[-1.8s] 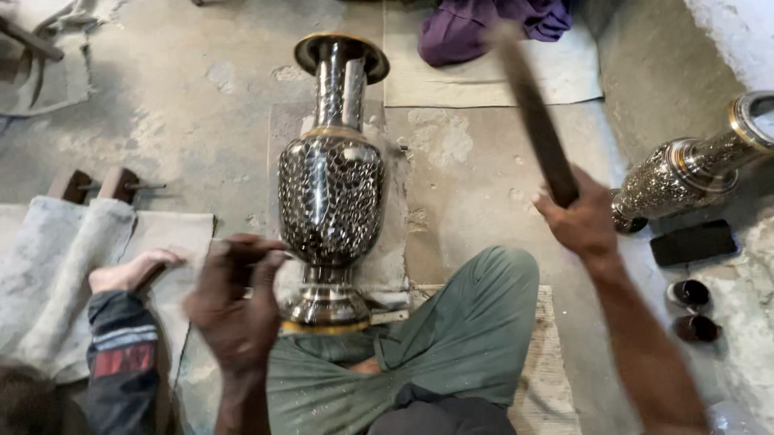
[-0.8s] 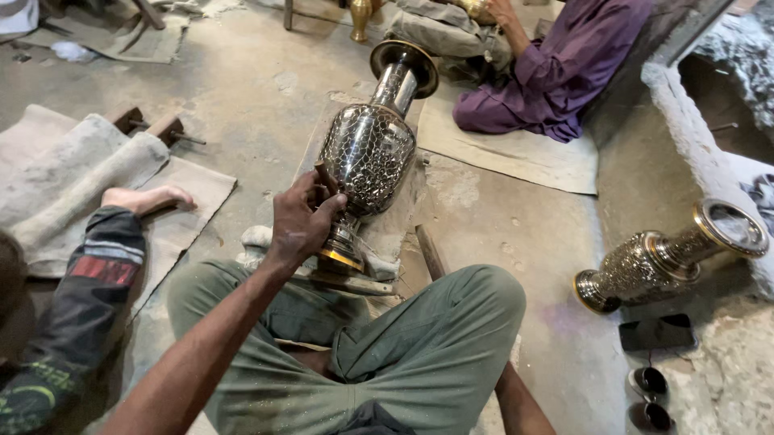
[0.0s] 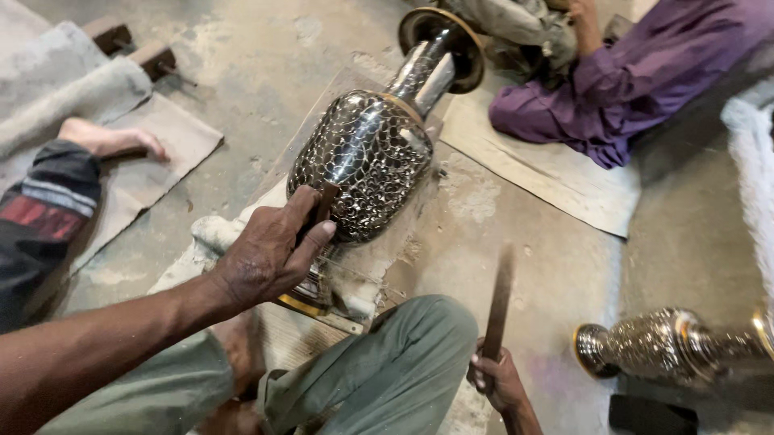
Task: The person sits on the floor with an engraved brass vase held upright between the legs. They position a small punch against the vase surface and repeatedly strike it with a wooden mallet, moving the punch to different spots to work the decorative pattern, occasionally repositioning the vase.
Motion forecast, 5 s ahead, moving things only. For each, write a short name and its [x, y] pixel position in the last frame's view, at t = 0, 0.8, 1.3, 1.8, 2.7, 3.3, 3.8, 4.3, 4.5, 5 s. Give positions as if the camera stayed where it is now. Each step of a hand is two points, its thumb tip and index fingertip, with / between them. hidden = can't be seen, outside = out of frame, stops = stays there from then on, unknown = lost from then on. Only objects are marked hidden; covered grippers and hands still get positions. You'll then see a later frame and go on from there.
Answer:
large engraved black and brass vase: [363, 162] [367, 165] [374, 164] [376, 170] [365, 194] [368, 196] [366, 168] stops
small metal punch: [327, 203] [347, 207] [364, 202] [339, 204] [292, 238] [297, 235] [309, 162] [328, 225] [333, 225] hidden
flat wooden mallet stick: [497, 314] [503, 299] hidden hidden hidden [436, 412] [437, 405] [644, 357] [675, 328] [412, 272]
left hand: [328, 227]/[318, 210] [350, 232]/[339, 212] [369, 226]/[356, 199] [344, 222]/[334, 215] [298, 259]/[298, 245] [304, 255]/[302, 250] [318, 184]/[322, 173] [324, 238]/[336, 209] [319, 236]/[337, 205] [318, 246]/[327, 228]
right hand: [464, 344]/[465, 335] [463, 315]/[461, 305] [405, 381]/[416, 379] [437, 381]/[451, 383] [411, 363]/[429, 363] [431, 382]/[440, 390] [401, 416]/[404, 433] [512, 382]/[526, 365] [527, 350]/[551, 330] [503, 286]/[506, 262]

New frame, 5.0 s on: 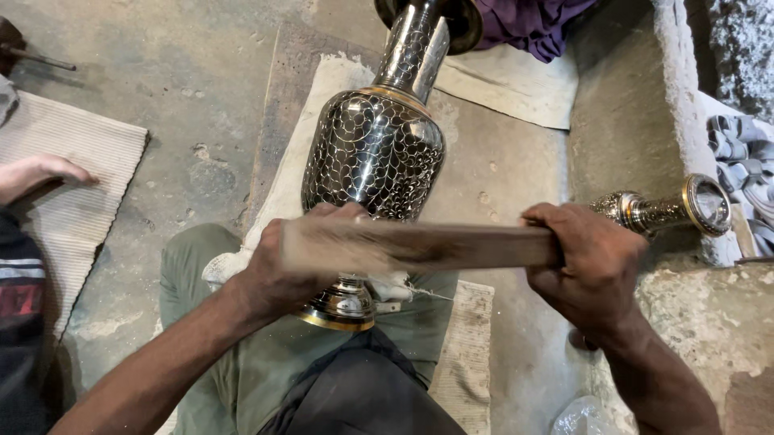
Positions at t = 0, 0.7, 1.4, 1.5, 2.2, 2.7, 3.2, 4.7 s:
small metal punch: hidden hidden hidden hidden [368, 225] [380, 235] [387, 237] hidden
flat wooden mallet stick: [435, 247] [432, 240] [437, 246] [472, 236] [517, 228] [517, 245] [488, 249] [497, 240]
left hand: [348, 255]/[364, 244] [334, 253]/[356, 239] [344, 239]/[361, 243] [334, 249]/[365, 228] [342, 236]/[367, 205] [346, 239]/[379, 212] [336, 236]/[387, 212] [368, 213]/[401, 207]
right hand: [519, 240]/[521, 222] [515, 225]/[508, 190] [528, 227]/[522, 200] [533, 233]/[525, 203] [555, 246]/[560, 228] [533, 242]/[544, 225] [527, 245]/[542, 220] [544, 249]/[558, 241]

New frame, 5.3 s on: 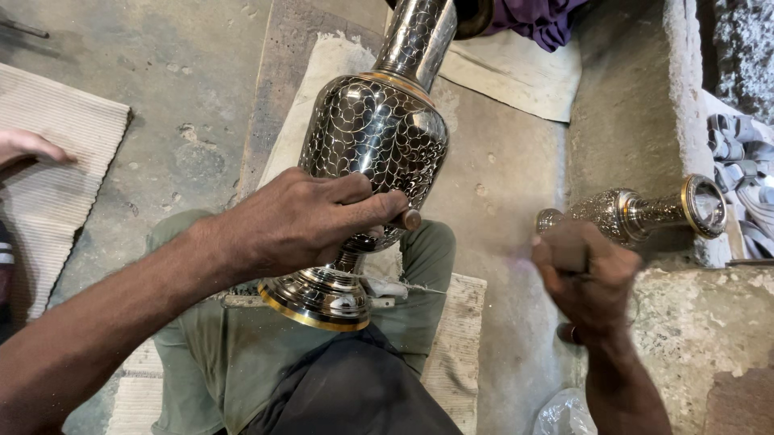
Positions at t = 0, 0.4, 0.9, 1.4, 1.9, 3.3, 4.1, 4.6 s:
small metal punch: [408, 219] [408, 218] [410, 222] [409, 220] [418, 205] [416, 213] [420, 199] [422, 185]
flat wooden mallet stick: [568, 242] [596, 243] [525, 226] [503, 237] [587, 239] [532, 218] [589, 224] [598, 208]
left hand: [363, 220]/[406, 200] [361, 219]/[403, 200] [371, 213]/[418, 204] [366, 216]/[421, 202] [366, 210]/[422, 192] [372, 206]/[427, 198] [372, 199]/[423, 187] [368, 202]/[425, 176]
right hand: [535, 245]/[544, 238] [539, 238]/[549, 232] [544, 239]/[551, 231] [545, 244]/[560, 237] [547, 244]/[561, 236] [547, 228]/[551, 231] [532, 234]/[549, 224] [529, 229]/[546, 222]

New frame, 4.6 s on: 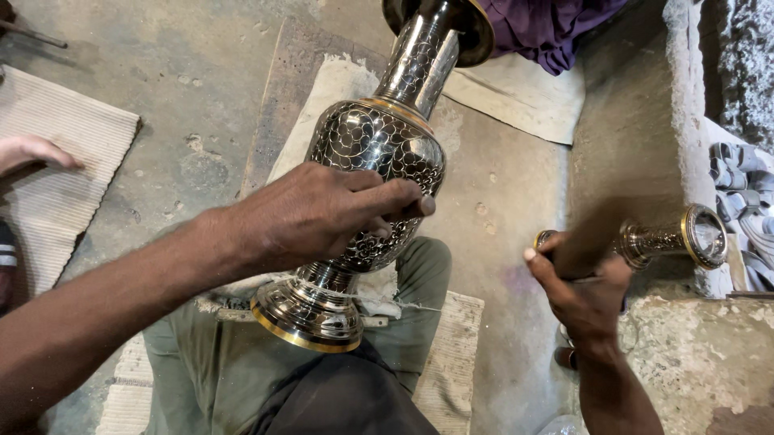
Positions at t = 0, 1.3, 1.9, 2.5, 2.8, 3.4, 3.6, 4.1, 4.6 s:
small metal punch: [418, 208] [422, 216] [427, 198] [395, 179] [402, 211] [406, 216] [404, 218] stops
flat wooden mallet stick: [595, 236] [555, 221] [540, 235] [552, 211] [502, 232] [526, 235] [571, 247] [478, 235] [546, 239]
left hand: [364, 222]/[421, 199] [382, 212]/[430, 206] [382, 203]/[430, 190] [370, 210]/[396, 181] [347, 211]/[405, 194] [345, 215]/[395, 207] [341, 222]/[398, 204] [342, 219]/[410, 205] [342, 214]/[412, 210]
right hand: [526, 253]/[543, 247] [532, 257]/[547, 244] [534, 261]/[549, 250] [524, 271]/[547, 245] [521, 272]/[565, 239] [536, 269]/[562, 244] [540, 271]/[569, 246] [537, 273]/[558, 252] [536, 270]/[570, 247]

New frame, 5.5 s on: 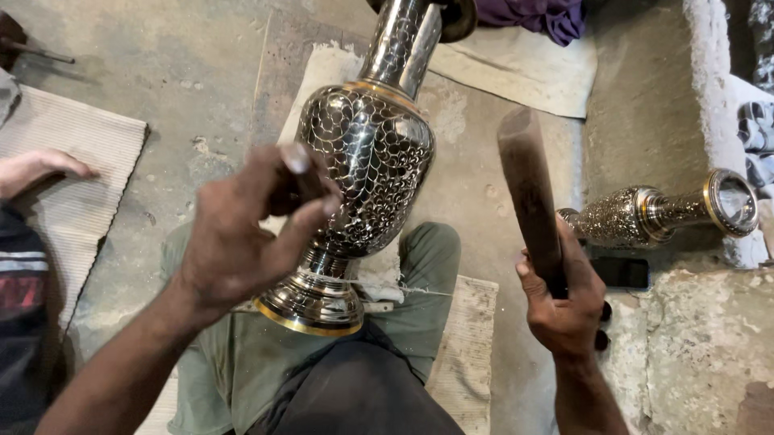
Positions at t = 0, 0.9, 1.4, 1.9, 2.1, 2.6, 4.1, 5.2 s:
small metal punch: [306, 175] hidden hidden [288, 255] hidden hidden hidden hidden
flat wooden mallet stick: [532, 203] [424, 215] [448, 196] [359, 182] [355, 202] [442, 199] [443, 176] [446, 187]
left hand: [327, 186]/[314, 163] [318, 247]/[310, 221] [312, 243]/[291, 215] [321, 237]/[295, 224] [307, 240]/[282, 215] [309, 247]/[286, 223] [325, 227]/[312, 199] [334, 231]/[327, 202]
right hand: [522, 262]/[557, 218] [555, 212]/[545, 166] [554, 194]/[517, 135] [565, 199]/[510, 139] [545, 205]/[502, 164] [546, 186]/[513, 150] [577, 196]/[553, 135] [563, 187]/[555, 143]

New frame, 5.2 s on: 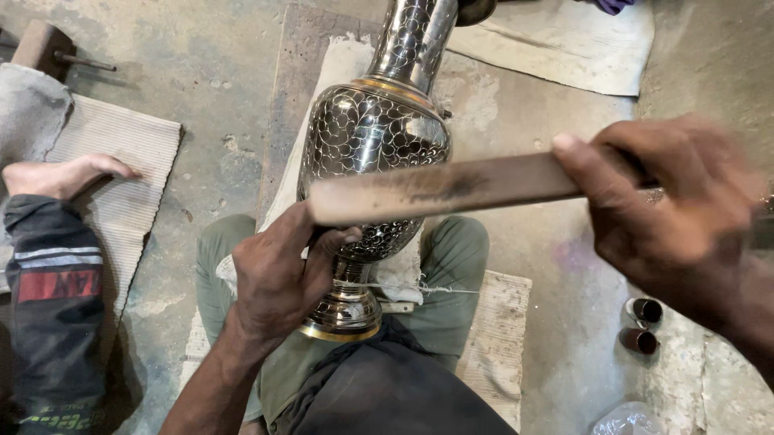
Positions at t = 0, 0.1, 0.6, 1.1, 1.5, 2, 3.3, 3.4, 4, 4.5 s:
small metal punch: hidden [329, 213] [337, 206] [345, 198] [352, 192] [346, 193] [357, 197] [358, 210] [360, 195] [359, 197]
flat wooden mallet stick: [466, 186] [475, 169] [470, 182] [482, 172] [491, 153] [477, 161] [520, 123] [488, 172] [498, 164] [494, 162]
left hand: [350, 233]/[341, 204] [344, 227]/[341, 197] [348, 224]/[347, 196] [356, 220]/[344, 181] [357, 209]/[355, 171] [364, 215]/[344, 182] [340, 223]/[354, 180] [331, 225]/[349, 169] [357, 214]/[364, 169] [365, 216]/[361, 168]
right hand: [599, 185]/[588, 137] [598, 187]/[583, 138] [603, 184]/[583, 143] [621, 189]/[593, 135] [616, 187]/[610, 131] [586, 190]/[581, 139] [596, 191]/[591, 142] [603, 183]/[585, 140] [615, 172]/[601, 127] [613, 174]/[597, 130]

